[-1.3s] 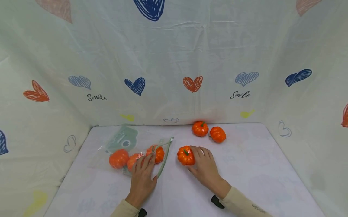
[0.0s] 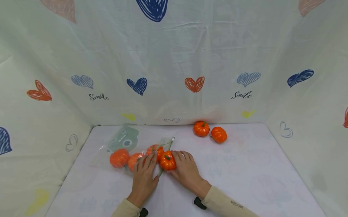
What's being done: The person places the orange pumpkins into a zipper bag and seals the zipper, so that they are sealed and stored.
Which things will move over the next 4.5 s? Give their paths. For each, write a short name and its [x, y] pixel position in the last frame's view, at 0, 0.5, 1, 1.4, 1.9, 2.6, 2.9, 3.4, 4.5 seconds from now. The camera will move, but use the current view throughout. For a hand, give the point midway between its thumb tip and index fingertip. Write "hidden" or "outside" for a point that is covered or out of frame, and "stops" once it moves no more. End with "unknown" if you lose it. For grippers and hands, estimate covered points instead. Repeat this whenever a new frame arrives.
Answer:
small orange pumpkin: [168, 161] [166, 164] [163, 161] [161, 159] [161, 157] stops
right hand: [168, 164] [165, 166] [162, 163] [159, 160] [157, 158] [158, 158] [158, 157] [175, 151] [224, 134]

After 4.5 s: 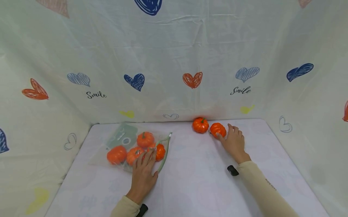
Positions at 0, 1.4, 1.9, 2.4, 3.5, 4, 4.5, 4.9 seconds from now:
small orange pumpkin: [218, 131] [217, 134] [203, 143] [189, 152] [165, 163] [162, 159] [160, 155] [159, 151]
right hand: [224, 130] [220, 137] [205, 146] [190, 155] [165, 165] [161, 161] [157, 155] [157, 153]

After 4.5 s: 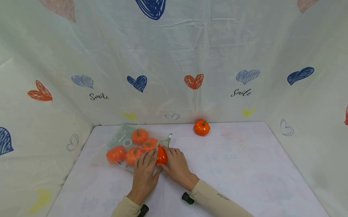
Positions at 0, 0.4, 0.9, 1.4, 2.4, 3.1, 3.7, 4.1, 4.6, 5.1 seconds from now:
small orange pumpkin: [202, 128] [202, 128] [202, 128] [202, 128] [202, 128] [201, 127] [201, 127] [200, 131] [192, 144] [182, 155]
right hand: [159, 157] [158, 154] [157, 153] [160, 154] [202, 136] [204, 129] [202, 130] [202, 134] [194, 147] [183, 158]

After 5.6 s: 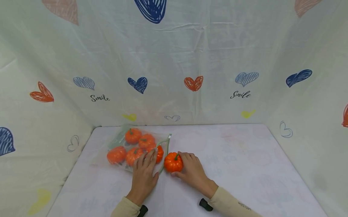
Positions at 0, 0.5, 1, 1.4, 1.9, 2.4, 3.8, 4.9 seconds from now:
small orange pumpkin: [173, 163] [167, 164] [164, 163] [162, 160] [159, 160] [158, 163] [155, 164] hidden
right hand: [174, 165] [167, 166] [164, 164] [160, 162] [157, 160] [155, 163] [149, 164] [163, 160]

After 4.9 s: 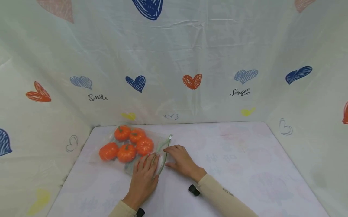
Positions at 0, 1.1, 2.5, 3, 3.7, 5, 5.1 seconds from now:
left hand: [156, 168] [162, 139] [169, 139] [168, 138] [167, 138] [166, 136] [166, 136]
right hand: [162, 159] [173, 146] [173, 144] [170, 142] [168, 142] [166, 143] [165, 144]

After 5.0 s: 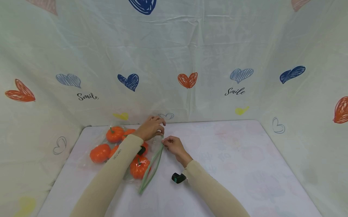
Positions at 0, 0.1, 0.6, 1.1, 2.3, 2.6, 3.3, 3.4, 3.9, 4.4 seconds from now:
clear zipper bag with green seal: [124, 154] [124, 154] [126, 154] [129, 155] [133, 156] [133, 156] [135, 156] stops
left hand: [161, 136] [160, 136] [158, 134] [157, 131] [153, 126] [153, 125] [152, 124] [152, 124] [153, 124] [156, 126]
right hand: [160, 143] [160, 144] [159, 150] [160, 155] [161, 173] [163, 176] [168, 185] stops

